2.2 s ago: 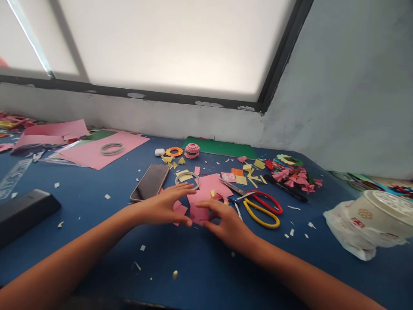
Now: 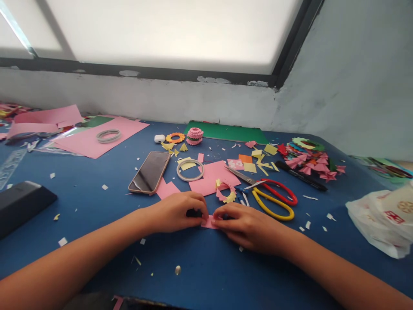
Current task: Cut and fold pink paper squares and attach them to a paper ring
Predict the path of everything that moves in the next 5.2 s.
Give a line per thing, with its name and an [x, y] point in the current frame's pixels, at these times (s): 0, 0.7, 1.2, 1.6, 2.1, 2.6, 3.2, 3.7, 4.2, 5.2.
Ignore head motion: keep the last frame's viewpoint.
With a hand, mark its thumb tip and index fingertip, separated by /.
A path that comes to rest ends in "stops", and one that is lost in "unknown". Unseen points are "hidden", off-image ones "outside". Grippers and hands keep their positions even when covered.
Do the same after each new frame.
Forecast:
small pink paper square: [210, 222] [211, 222] [211, 222] [212, 222] [213, 221] [215, 220] [217, 219] [219, 219] [220, 201] [220, 232]
right hand: [224, 231]/[211, 229] [230, 233]/[212, 230] [231, 234]/[213, 231] [224, 229]/[218, 228] [219, 229]/[213, 214] [217, 221]/[218, 225] [225, 217]/[223, 223] [224, 217]/[223, 221] [225, 207]/[217, 212] [225, 220]/[232, 234]

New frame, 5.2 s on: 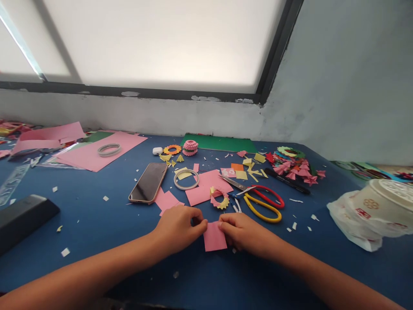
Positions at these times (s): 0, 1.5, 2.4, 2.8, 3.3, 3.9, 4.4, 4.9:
small pink paper square: [215, 236] [217, 243] [217, 243] [217, 244] [217, 245] [218, 242] stops
left hand: [206, 220]/[200, 229] [213, 242]/[208, 244] [213, 244]/[211, 245] [211, 244]/[207, 248] [211, 247]/[211, 248] [211, 266]/[221, 250] [209, 256]/[209, 248] [216, 261]/[214, 246]
right hand: [219, 225]/[226, 237] [225, 242]/[217, 243] [224, 242]/[218, 242] [226, 243]/[218, 242] [224, 244]/[219, 246] [224, 239]/[219, 239] [224, 260]/[217, 238] [226, 263]/[218, 240]

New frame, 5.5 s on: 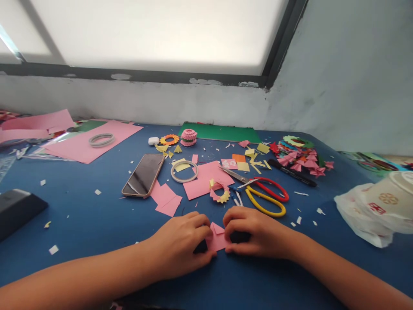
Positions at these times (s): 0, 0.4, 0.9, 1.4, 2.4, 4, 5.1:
left hand: [210, 249]/[211, 242] [215, 246]/[211, 243] [213, 238]/[210, 239] [208, 244]/[214, 245] [199, 253]/[212, 248] [197, 258]/[206, 257] [214, 234]/[207, 240]
right hand: [228, 252]/[229, 243] [223, 234]/[226, 239] [223, 233]/[225, 237] [221, 233]/[225, 237] [222, 232]/[225, 236] [229, 235]/[223, 238] [219, 233]/[222, 236]

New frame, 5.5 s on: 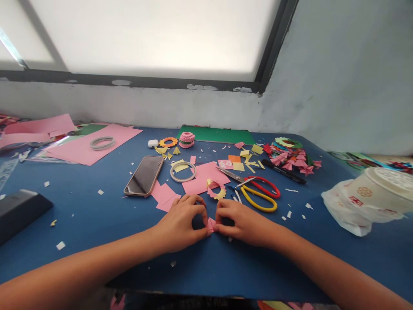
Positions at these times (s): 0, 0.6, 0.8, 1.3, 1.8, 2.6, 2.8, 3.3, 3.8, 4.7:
small pink paper square: [211, 226] [212, 226] [211, 227] [211, 226] [211, 226] [211, 227] [208, 230] [214, 215] [212, 212] [210, 229]
left hand: [212, 231]/[207, 228] [204, 236]/[210, 225] [203, 234]/[211, 227] [205, 237]/[213, 242] [208, 247]/[212, 245] [212, 234]/[212, 222] [207, 239]/[210, 225] [210, 216]/[212, 219] [210, 215]/[208, 217] [202, 229]/[204, 232]
right hand: [215, 226]/[219, 228] [221, 225]/[222, 223] [222, 227]/[217, 229] [219, 230]/[215, 230] [218, 228]/[215, 230] [215, 225]/[215, 222] [212, 231]/[210, 223] [213, 220]/[212, 221] [213, 218]/[210, 213] [219, 228]/[215, 232]

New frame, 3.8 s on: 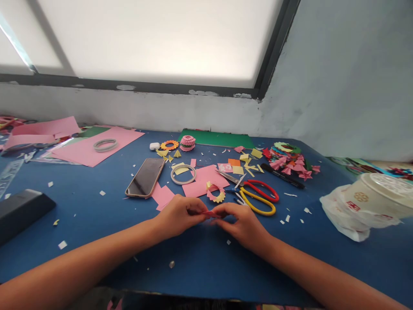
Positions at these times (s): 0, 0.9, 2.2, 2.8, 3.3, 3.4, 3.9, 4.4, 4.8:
small pink paper square: [212, 214] [209, 231] stops
left hand: [209, 217]/[208, 219] [202, 231]/[204, 234] [199, 233]/[206, 226] [199, 227]/[206, 227] [198, 230]/[201, 232] [196, 231]/[202, 234] [202, 229]/[202, 231] [193, 232]/[203, 234] [191, 238]/[200, 238]
right hand: [213, 220]/[210, 215] [218, 231]/[215, 234] [218, 231]/[215, 229] [216, 229]/[212, 229] [221, 231]/[210, 232] [221, 233]/[211, 231] [217, 230]/[213, 229] [220, 230]/[211, 231] [227, 233]/[218, 230]

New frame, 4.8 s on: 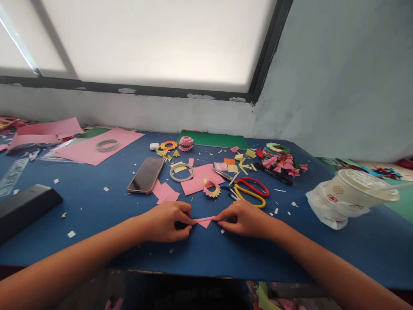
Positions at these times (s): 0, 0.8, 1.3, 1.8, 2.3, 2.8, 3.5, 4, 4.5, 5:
small pink paper square: [205, 222] [205, 223] [205, 199] [207, 194] [204, 201] [203, 224] [203, 262] [207, 193] stops
left hand: [188, 228]/[197, 229] [204, 226]/[200, 222] [207, 204]/[203, 206] [210, 196]/[207, 198] [209, 209]/[206, 209] [205, 237]/[209, 228] [206, 271]/[206, 255] [210, 197]/[205, 195] [208, 197]/[210, 198] [210, 200]/[210, 202]
right hand: [221, 224]/[213, 222] [207, 225]/[208, 222] [203, 204]/[209, 205] [208, 197]/[209, 198] [205, 207]/[209, 208] [200, 231]/[206, 224] [198, 263]/[209, 247] [203, 205]/[205, 206] [209, 201]/[210, 207] [210, 199]/[211, 206]

